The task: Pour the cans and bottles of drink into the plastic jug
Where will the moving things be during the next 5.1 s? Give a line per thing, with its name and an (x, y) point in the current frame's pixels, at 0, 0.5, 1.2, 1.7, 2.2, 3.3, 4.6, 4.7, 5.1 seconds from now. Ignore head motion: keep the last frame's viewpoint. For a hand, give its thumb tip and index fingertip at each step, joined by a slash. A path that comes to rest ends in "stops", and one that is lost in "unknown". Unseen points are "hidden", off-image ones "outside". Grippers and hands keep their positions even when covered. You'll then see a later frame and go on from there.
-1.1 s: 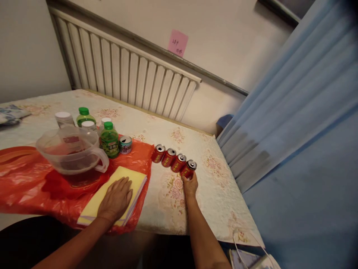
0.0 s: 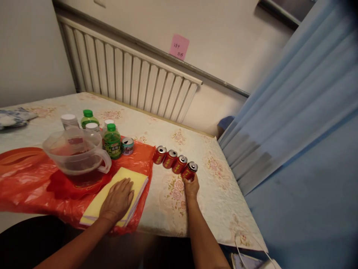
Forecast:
right hand: (185, 177)/(190, 172) (185, 177)/(190, 172) (185, 177)/(190, 172) (185, 177)/(189, 172) (186, 179)/(191, 174) (187, 185)/(183, 187) (184, 186)/(183, 186) (180, 185)/(180, 185) (140, 158)/(143, 149)

